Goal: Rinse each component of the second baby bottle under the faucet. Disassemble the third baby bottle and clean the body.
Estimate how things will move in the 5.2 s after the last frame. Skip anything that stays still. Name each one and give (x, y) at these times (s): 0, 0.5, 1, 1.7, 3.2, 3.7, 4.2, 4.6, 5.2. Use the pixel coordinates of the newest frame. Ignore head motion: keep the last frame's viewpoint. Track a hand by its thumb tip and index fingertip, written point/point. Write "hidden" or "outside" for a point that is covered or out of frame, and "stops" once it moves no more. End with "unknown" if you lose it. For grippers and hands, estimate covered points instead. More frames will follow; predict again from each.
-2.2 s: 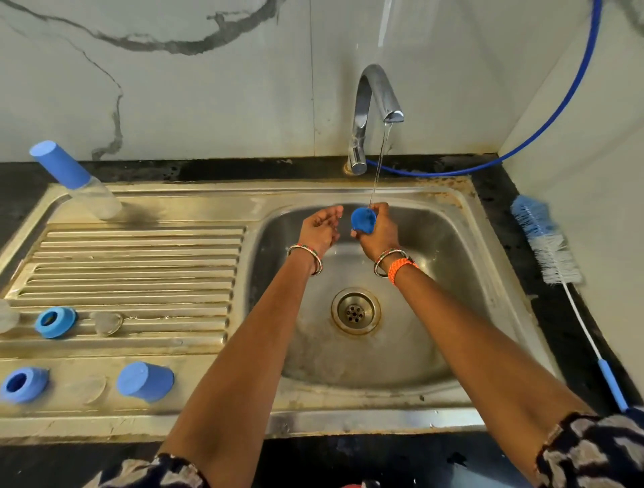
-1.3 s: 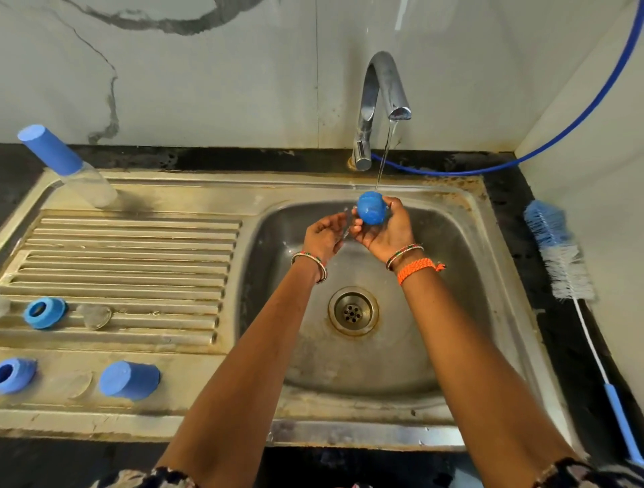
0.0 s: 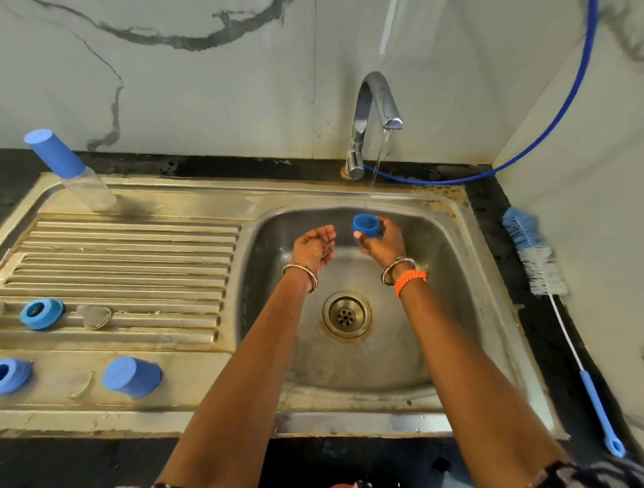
dark blue translucent dome cap: (367, 225) (310, 267) (148, 306) (150, 312) stops
narrow light blue bottle cap: (53, 153) (53, 153) (53, 153) (44, 147) (344, 334) (355, 346) stops
small clear baby bottle body: (93, 191) (93, 191) (93, 191) (89, 194) (290, 307) (314, 275) (337, 246) (328, 291) (339, 254)
small light blue collar ring: hidden hidden hidden hidden (297, 275) (322, 261) (358, 231) (357, 246) (371, 208)
small clear silicone nipple: hidden hidden hidden hidden (301, 258) (332, 246) (375, 218) (374, 221) (392, 186)
left hand: (323, 246)/(337, 231) (244, 252)/(248, 242) (5, 296)/(17, 267) (35, 183)/(33, 160) (317, 282)/(308, 283) (334, 282)/(309, 261) (371, 256)/(349, 230) (376, 276)/(374, 263) (352, 243)/(363, 236)
right hand: (354, 233)/(366, 223) (301, 280)/(311, 262) (146, 319)/(128, 288) (28, 161)/(28, 123) (346, 334)/(350, 310) (349, 247)/(351, 251) (332, 221)/(364, 241) (341, 237)/(357, 243) (368, 191)/(354, 208)

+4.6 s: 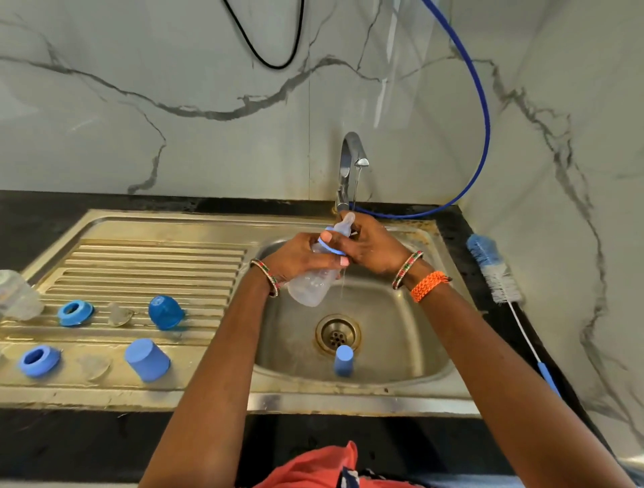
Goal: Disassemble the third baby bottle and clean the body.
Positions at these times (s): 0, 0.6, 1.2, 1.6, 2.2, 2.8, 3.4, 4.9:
small clear baby bottle body: (313, 282) (319, 246) (329, 237) (316, 245) (297, 346) stops
small light blue collar ring: (333, 241) (342, 212) (342, 200) (350, 213) (340, 281) (332, 335) (326, 204) (345, 162)
small clear silicone nipple: (345, 222) (355, 196) (351, 184) (365, 206) hidden hidden (345, 193) (366, 153)
left hand: (348, 264)/(347, 256) (324, 227)/(340, 237) (323, 217)/(348, 234) (313, 235)/(335, 244) (267, 315)/(269, 288) (285, 303)/(287, 288) (328, 206)/(331, 195) (346, 163)/(347, 146)
right hand: (320, 232)/(334, 241) (338, 199)/(332, 217) (353, 193)/(338, 192) (362, 212)/(353, 208) (298, 349)/(294, 331) (291, 313)/(303, 311) (330, 199)/(330, 191) (362, 151)/(360, 148)

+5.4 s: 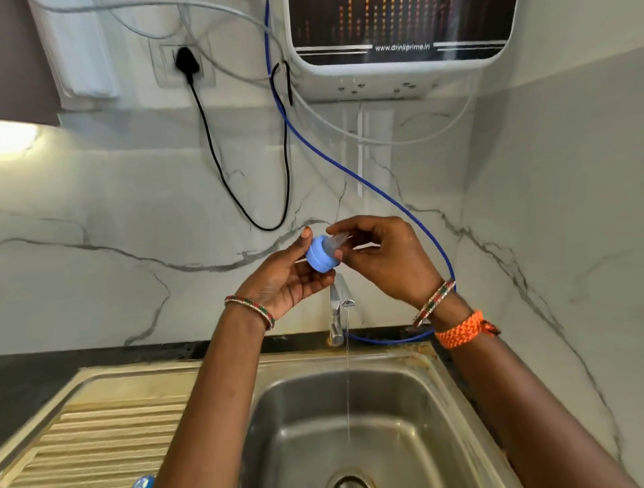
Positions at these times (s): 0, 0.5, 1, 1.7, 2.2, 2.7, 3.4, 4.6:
small light blue collar ring: (322, 255) (332, 251) (334, 235) (331, 273) (332, 299) (321, 413) (311, 451) (320, 464)
small clear silicone nipple: (336, 242) (343, 244) (350, 228) (342, 272) (323, 310) (289, 429) (286, 457) hidden
left hand: (312, 233)/(327, 245) (325, 229)/(334, 240) (328, 225)/(332, 219) (317, 264)/(331, 261) (317, 302)/(324, 303) (282, 429)/(280, 414) (285, 461)/(286, 442) (296, 438)/(306, 434)
right hand: (333, 248)/(327, 229) (339, 236)/(334, 233) (346, 230)/(353, 218) (342, 269)/(338, 259) (326, 313)/(326, 290) (315, 425)/(319, 402) (304, 463)/(299, 436) (348, 395)/(348, 394)

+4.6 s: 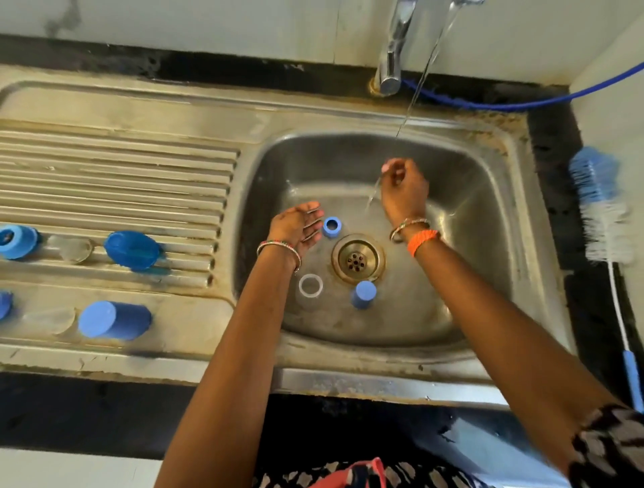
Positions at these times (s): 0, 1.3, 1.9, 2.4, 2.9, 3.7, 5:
small clear baby bottle body: (310, 289) (310, 289) (393, 256) (517, 283) (454, 243) (162, 122) hidden
blue and white bottle brush: (610, 264) (610, 264) (610, 264) (602, 267) (584, 278) (390, 152) (372, 159)
left hand: (310, 209)/(323, 205) (278, 227)/(290, 221) (394, 238)/(395, 252) (536, 259)/(522, 284) (465, 224)/(464, 251) (130, 107)/(170, 104) unknown
right hand: (385, 172)/(384, 169) (313, 307)/(299, 256) (429, 270)/(442, 246) (634, 358)/(643, 348) outside (522, 243)/(516, 239) (499, 232)/(510, 222)

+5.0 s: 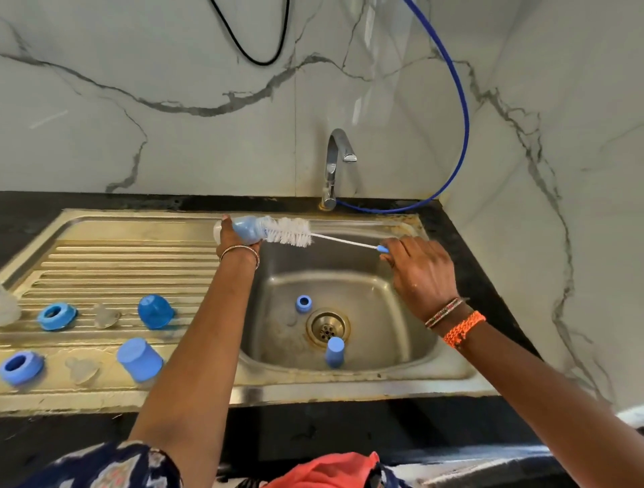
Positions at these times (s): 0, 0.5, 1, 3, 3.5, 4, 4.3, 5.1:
small clear baby bottle body: hidden (251, 232) (242, 225) hidden (264, 234) (261, 230) (264, 232) (261, 217)
blue and white bottle brush: (322, 236) (328, 234) (327, 237) (335, 241) (344, 250) (337, 249) (338, 254) (338, 233)
right hand: (389, 253)/(391, 246) (398, 243)/(397, 241) (391, 251)/(391, 248) (393, 262)/(402, 262) (399, 265)/(407, 264) (415, 266)/(420, 282) (409, 265)/(412, 267) (410, 253)/(418, 270)

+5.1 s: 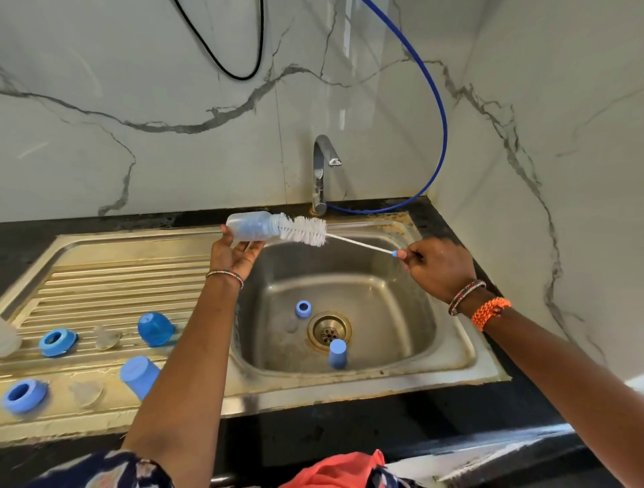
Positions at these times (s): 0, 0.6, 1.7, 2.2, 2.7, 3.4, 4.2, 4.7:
small clear baby bottle body: (253, 226) (248, 233) (260, 226) (250, 230) (252, 239) (252, 243) (257, 246) (260, 244)
blue and white bottle brush: (330, 236) (324, 245) (338, 240) (331, 255) (333, 263) (337, 254) (354, 265) (385, 263)
left hand: (235, 224)/(245, 228) (237, 231)/(237, 229) (233, 224)/(241, 217) (232, 221)/(239, 216) (230, 234)/(237, 230) (230, 212)/(250, 225) (244, 226)/(245, 235) (243, 230)/(231, 250)
right hand: (400, 249)/(410, 265) (387, 265)/(394, 282) (404, 260)/(405, 267) (395, 272)/(399, 295) (393, 276)/(402, 298) (403, 264)/(401, 260) (414, 275)/(421, 287) (449, 276)/(454, 290)

